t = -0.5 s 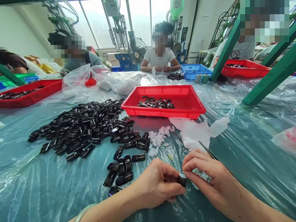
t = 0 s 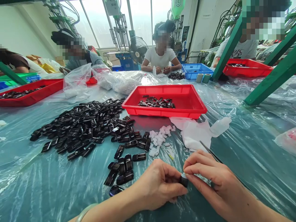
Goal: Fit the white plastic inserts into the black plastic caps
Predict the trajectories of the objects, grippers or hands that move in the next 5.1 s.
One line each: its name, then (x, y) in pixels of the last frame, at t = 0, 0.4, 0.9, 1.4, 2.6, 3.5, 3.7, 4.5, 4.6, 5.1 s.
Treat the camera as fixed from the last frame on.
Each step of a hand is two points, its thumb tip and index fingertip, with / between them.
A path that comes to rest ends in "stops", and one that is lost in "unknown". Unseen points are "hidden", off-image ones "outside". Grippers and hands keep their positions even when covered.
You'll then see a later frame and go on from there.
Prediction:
black plastic cap: (184, 181) (183, 180) (182, 177) (160, 114) hidden hidden hidden hidden hidden hidden
black plastic cap: (139, 157) (139, 157) (139, 157) (139, 157) (171, 165) (173, 176) (175, 179) (185, 198) (185, 199) (186, 202)
translucent squeeze bottle: (221, 127) (221, 127) (221, 127) (221, 127) (221, 127) (221, 127) (218, 132) (203, 164) (203, 166) (203, 169)
left hand: (188, 191)/(181, 197) (187, 188)/(181, 194) (187, 185)/(181, 191) (165, 108)/(164, 110) (174, 161)/(173, 169) (177, 171)/(176, 179) (179, 174)/(178, 182) (192, 201)/(188, 198) (192, 202)/(188, 200) (194, 206)/(194, 207)
right hand: (190, 173)/(186, 181) (191, 176)/(184, 180) (191, 176)/(182, 176) (191, 173)/(180, 166) (192, 173)/(182, 168) (215, 124)/(242, 110) unknown

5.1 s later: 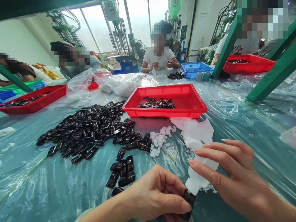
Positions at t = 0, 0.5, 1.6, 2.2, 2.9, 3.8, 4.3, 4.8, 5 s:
black plastic cap: (187, 204) (187, 204) (188, 205) (189, 206) (187, 204) (187, 200) (183, 190) (181, 185) (181, 188)
translucent squeeze bottle: (203, 170) (203, 173) (204, 174) (201, 171) (202, 173) (202, 156) (222, 125) (225, 124) (221, 127)
left hand: (195, 208)/(196, 208) (193, 207)/(197, 211) (191, 209)/(194, 212) (193, 212)/(193, 218) (191, 208)/(194, 215) (193, 207)/(195, 207) (191, 197)/(188, 192) (189, 195)/(185, 188) (186, 196)/(185, 191)
right hand: (207, 167)/(191, 167) (212, 168)/(193, 170) (212, 170)/(194, 172) (206, 166)/(192, 167) (214, 173)/(193, 171) (207, 153)/(196, 145) (218, 125)/(216, 123) (221, 122)/(225, 113) (211, 132)/(211, 125)

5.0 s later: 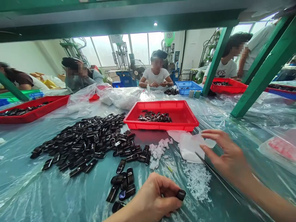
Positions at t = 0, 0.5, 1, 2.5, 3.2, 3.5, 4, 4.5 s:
left hand: (186, 205)/(185, 201) (183, 207)/(184, 202) (183, 204)/(185, 204) (183, 201)/(185, 205) (184, 193)/(183, 197) (186, 197)/(183, 196) (186, 198)/(184, 200) (185, 204)/(181, 209)
right hand: (204, 144)/(203, 138) (162, 160)/(159, 153) (184, 188)/(182, 194) (190, 187)/(182, 192) (192, 179)/(193, 189) (191, 177)/(193, 188) (190, 178)/(192, 189) (188, 183)/(188, 193)

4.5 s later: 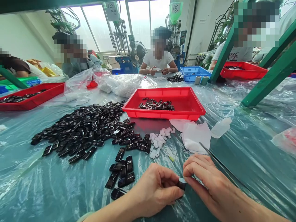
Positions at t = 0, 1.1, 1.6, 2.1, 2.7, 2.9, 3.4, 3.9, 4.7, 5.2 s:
black plastic cap: (181, 185) (180, 184) (176, 180) (177, 184) (162, 143) (158, 113) hidden hidden hidden hidden
black plastic cap: (142, 147) (142, 147) (142, 147) (142, 147) (142, 147) (142, 147) (142, 147) (153, 156) (179, 176) (178, 179)
left hand: (185, 195)/(180, 200) (182, 193)/(183, 198) (179, 171)/(176, 184) (184, 175)/(180, 186) (170, 135)/(164, 144) (160, 106)/(160, 110) (152, 126)/(152, 127) (137, 151)/(142, 153) (181, 167)/(184, 178) (185, 176)/(182, 181)
right hand: (190, 175)/(189, 185) (189, 183)/(180, 187) (192, 182)/(181, 159) (182, 187)/(174, 169) (182, 181)/(173, 161) (183, 181)/(172, 168) (185, 182)/(173, 176) (184, 182)/(174, 177) (183, 184)/(177, 165) (190, 170)/(186, 150)

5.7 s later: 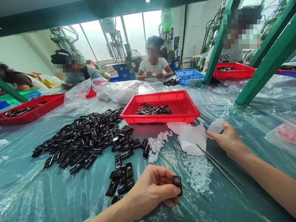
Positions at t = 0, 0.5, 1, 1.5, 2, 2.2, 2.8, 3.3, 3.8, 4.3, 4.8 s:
black plastic cap: (178, 185) (181, 192) (183, 195) (183, 196) (183, 197) (183, 198) (184, 198) (184, 200) (186, 202) (184, 197) (184, 197)
translucent squeeze bottle: (216, 128) (197, 157) (196, 166) (195, 169) (196, 173) (196, 173) (196, 170) (197, 174) (196, 171) (196, 169) (195, 169)
left hand: (185, 190)/(180, 186) (188, 196)/(186, 193) (191, 201)/(191, 205) (190, 203)/(192, 207) (190, 204)/(190, 209) (190, 204)/(191, 211) (191, 205)/(191, 212) (191, 205)/(192, 210) (192, 208)/(192, 215) (192, 202)/(191, 207) (191, 205)/(190, 210)
right hand: (212, 125)/(208, 120) (207, 151)/(187, 145) (201, 162)/(181, 160) (200, 166)/(182, 164) (199, 171)/(184, 169) (201, 171)/(183, 170) (200, 171)/(182, 167) (198, 169)/(184, 170) (195, 169)/(183, 168) (196, 167)/(182, 165) (197, 164)/(183, 165)

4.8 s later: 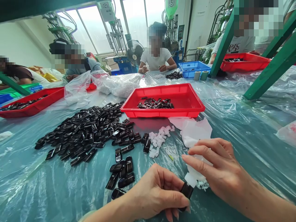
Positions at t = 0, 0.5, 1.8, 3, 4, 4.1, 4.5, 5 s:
black plastic cap: (185, 194) (186, 194) (181, 185) stops
translucent squeeze bottle: (198, 166) (199, 165) (224, 124) (220, 126) stops
left hand: (192, 203)/(192, 207) (194, 205)/(195, 203) (187, 194)/(187, 189) (184, 196)/(184, 191) (185, 193)/(189, 194) stops
right hand: (200, 161)/(185, 161) (210, 156)/(188, 157) (217, 118)/(217, 115) (170, 145)/(170, 148) (189, 186)/(181, 192) (189, 187)/(180, 191) (191, 189)/(180, 194) (191, 189)/(182, 197)

